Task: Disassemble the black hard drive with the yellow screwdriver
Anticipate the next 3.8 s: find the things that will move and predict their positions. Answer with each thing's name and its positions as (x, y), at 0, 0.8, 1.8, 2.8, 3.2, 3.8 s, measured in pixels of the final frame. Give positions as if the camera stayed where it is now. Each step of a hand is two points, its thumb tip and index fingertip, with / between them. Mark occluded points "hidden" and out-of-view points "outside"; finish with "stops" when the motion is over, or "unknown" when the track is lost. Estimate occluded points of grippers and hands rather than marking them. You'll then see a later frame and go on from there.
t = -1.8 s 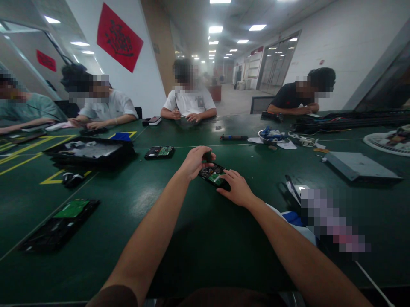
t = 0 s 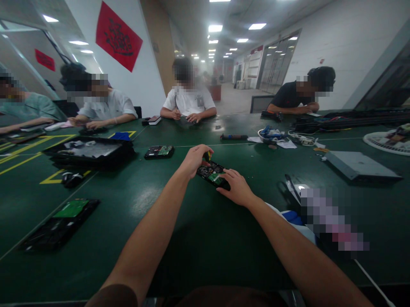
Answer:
left hand: (209, 148)/(213, 152) (211, 148)/(216, 146) (210, 152)/(214, 143) (212, 153)/(212, 145) (214, 152)/(209, 144) (216, 153)/(217, 148)

